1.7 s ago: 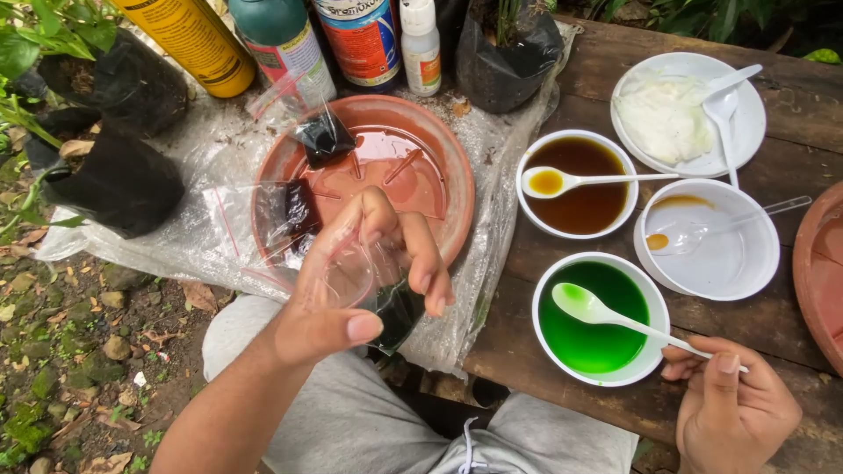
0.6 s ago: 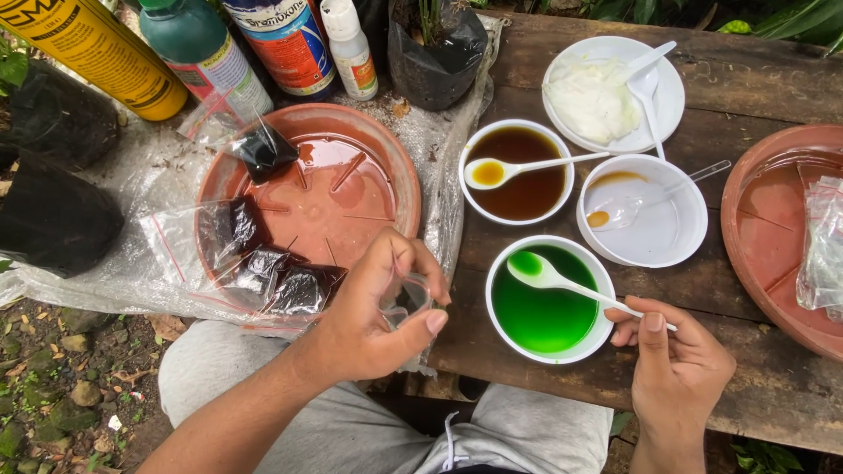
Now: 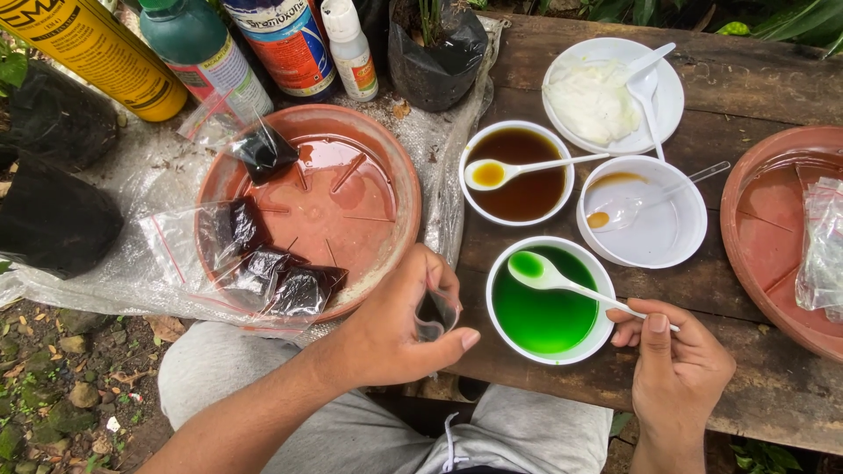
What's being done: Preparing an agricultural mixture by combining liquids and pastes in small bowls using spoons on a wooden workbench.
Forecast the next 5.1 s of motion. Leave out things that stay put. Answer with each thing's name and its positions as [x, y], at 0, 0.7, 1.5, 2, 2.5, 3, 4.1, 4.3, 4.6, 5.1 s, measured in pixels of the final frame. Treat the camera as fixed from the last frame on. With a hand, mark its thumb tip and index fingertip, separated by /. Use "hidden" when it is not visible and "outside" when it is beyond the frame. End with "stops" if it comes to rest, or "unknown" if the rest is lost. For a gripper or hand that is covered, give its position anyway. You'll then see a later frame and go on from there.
white plastic spoon with green stain: [569, 284] [575, 288] [533, 320] [473, 342] [554, 308] [575, 298] [570, 287] [571, 288] [571, 298] [498, 332]
left hand: [468, 334]/[434, 295] [466, 333]/[440, 300] [460, 334]/[461, 303] [457, 331]/[455, 300] [460, 328]/[455, 300] [461, 326]/[458, 303] [460, 325]/[459, 304] [461, 325]/[458, 301] [461, 326]/[456, 301] [462, 326]/[455, 294]
right hand: [654, 307]/[632, 303] [663, 314]/[641, 307] [667, 371]/[641, 346] [605, 420]/[574, 397] [672, 356]/[646, 333] [663, 314]/[640, 309] [652, 310]/[631, 304] [655, 313]/[634, 307] [667, 332]/[645, 319] [626, 398]/[597, 365]

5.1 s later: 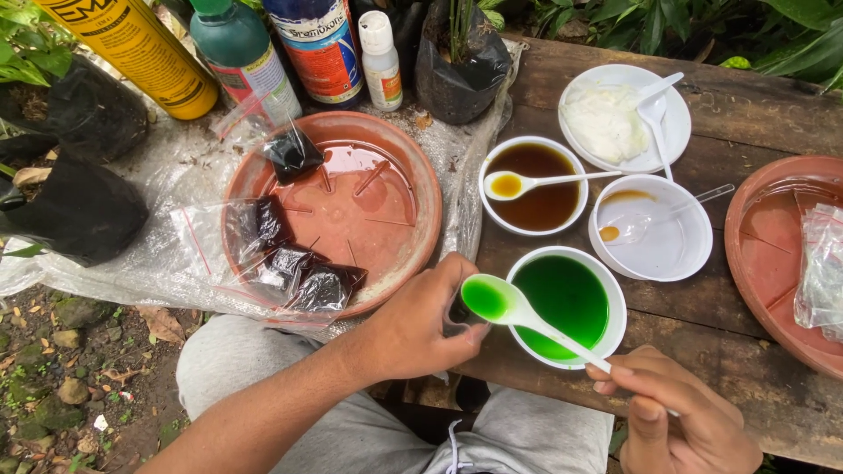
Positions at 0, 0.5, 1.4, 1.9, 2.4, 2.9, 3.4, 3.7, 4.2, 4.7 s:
white plastic spoon with green stain: [537, 324] [510, 331] [590, 310] [577, 321] stops
small zip bag of dark green liquid: hidden hidden [290, 307] [337, 308] [505, 200] [584, 238] [502, 300] [498, 357] [495, 332] [492, 346]
left hand: [482, 328]/[476, 297] [480, 325]/[475, 299] [279, 305]/[296, 251] [336, 347]/[353, 266] [495, 173]/[441, 172] [587, 189]/[520, 196] [454, 288]/[396, 278] [430, 339]/[386, 307] [397, 277]/[388, 280] [469, 283]/[441, 295]
right hand: [643, 397]/[613, 367] [622, 404]/[597, 385] [684, 345]/[671, 329] [664, 348]/[682, 297] [550, 199]/[533, 207] [738, 214]/[620, 202] [617, 269]/[530, 263] [569, 287]/[502, 284] [589, 290]/[510, 291] [527, 316]/[496, 316]

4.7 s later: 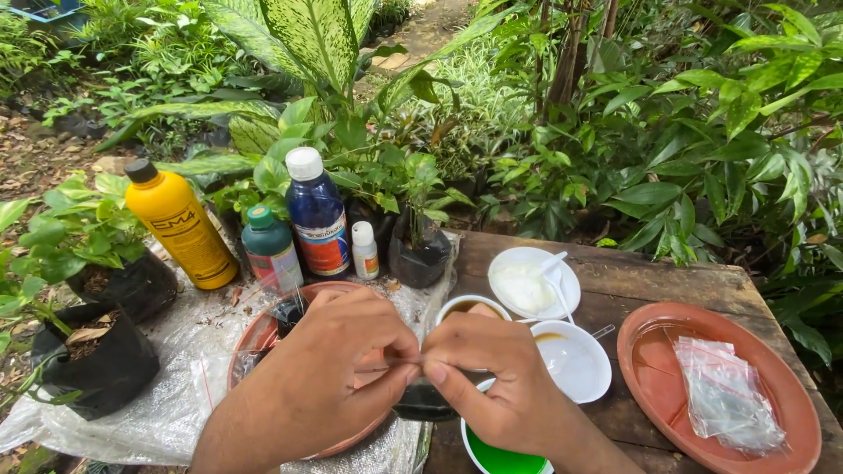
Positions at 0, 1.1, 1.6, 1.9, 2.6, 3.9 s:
small zip bag of dark green liquid: [424, 394] [412, 365] [418, 350] [417, 343] [423, 351] [347, 286]
left hand: [414, 368]/[400, 375] [393, 350]/[385, 354] [382, 336]/[378, 345] [371, 330]/[367, 341] [400, 338]/[395, 345] [323, 277]/[329, 285]
right hand: [428, 360]/[424, 376] [425, 340]/[420, 352] [428, 327]/[423, 343] [435, 324]/[432, 340] [427, 327]/[422, 342] [462, 299]/[460, 292]

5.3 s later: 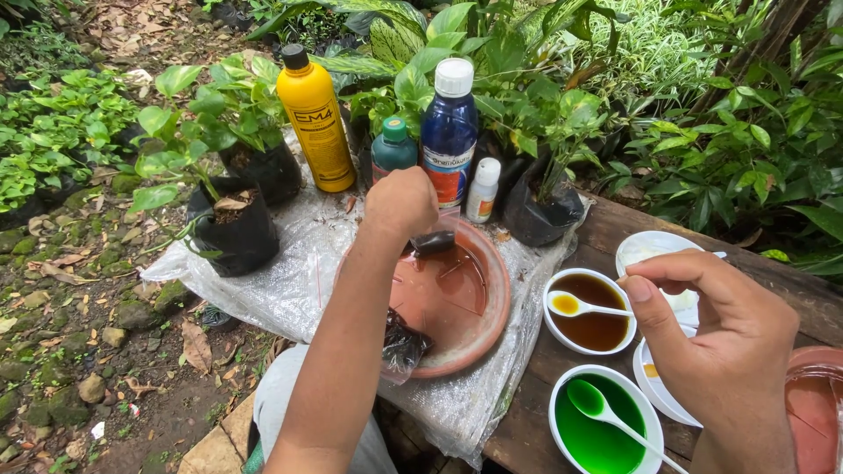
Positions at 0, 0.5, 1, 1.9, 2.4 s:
left hand: [418, 216]/[428, 220] [417, 215]/[424, 216] [419, 220]/[426, 220] [439, 211]/[430, 218] [443, 212]/[431, 213]

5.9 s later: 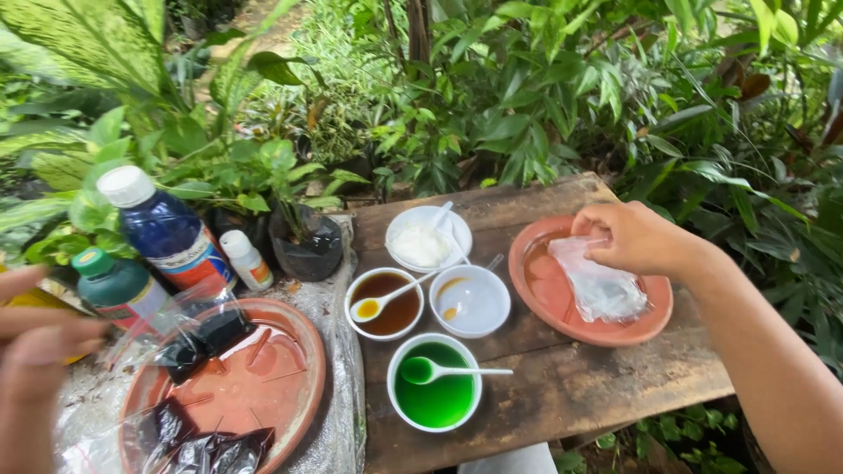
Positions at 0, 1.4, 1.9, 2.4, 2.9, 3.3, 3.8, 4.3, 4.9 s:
empty clear zip bag: [590, 270] [350, 328] [357, 321] [343, 325] [354, 347] [350, 346] [355, 357] [371, 358] [386, 370]
left hand: [42, 326]/[59, 296] [356, 323]/[338, 331] [349, 320]/[331, 335] [364, 324]/[344, 336] [383, 355]/[396, 339] [400, 366]/[379, 332] [391, 392]/[387, 344] [411, 400]/[371, 345] [434, 419]/[387, 348]
right hand: [598, 253]/[580, 245] [380, 316]/[380, 302] [387, 319]/[390, 312] [364, 317]/[362, 318] [369, 349]/[368, 353] [358, 359]/[362, 363] [369, 350]/[366, 366] [382, 371]/[362, 372] [401, 399]/[396, 391]

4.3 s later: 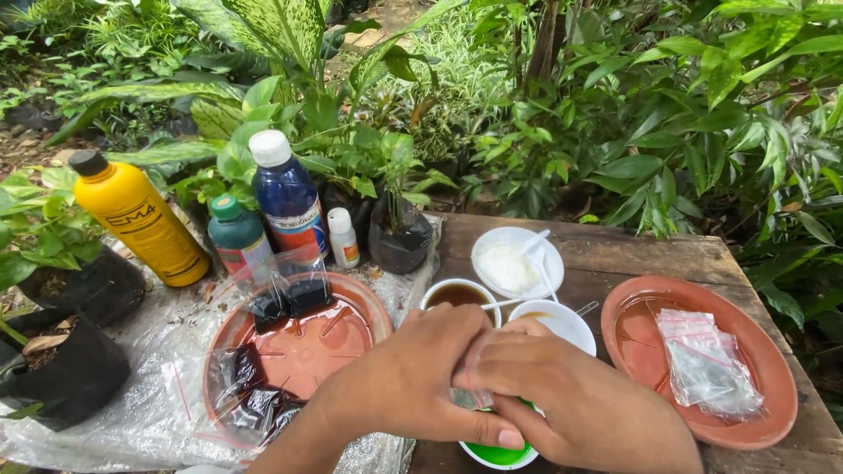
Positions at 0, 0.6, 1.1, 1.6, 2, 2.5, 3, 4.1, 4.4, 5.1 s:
empty clear zip bag: [472, 382] [476, 397] [469, 392] [471, 395] [470, 396] [471, 348] [478, 350] [471, 361] [494, 363] [498, 404]
left hand: [513, 445]/[468, 366] [521, 469]/[478, 373] [515, 470]/[476, 379] [517, 470]/[498, 379] [515, 466]/[498, 372] [434, 285]/[436, 264] [426, 311]/[437, 277] [440, 291]/[414, 313] [423, 265]/[410, 284] [500, 444]/[499, 382]
right hand: [481, 400]/[458, 394] [486, 433]/[482, 422] [497, 443]/[472, 420] [490, 444]/[471, 428] [488, 457]/[462, 427] unknown

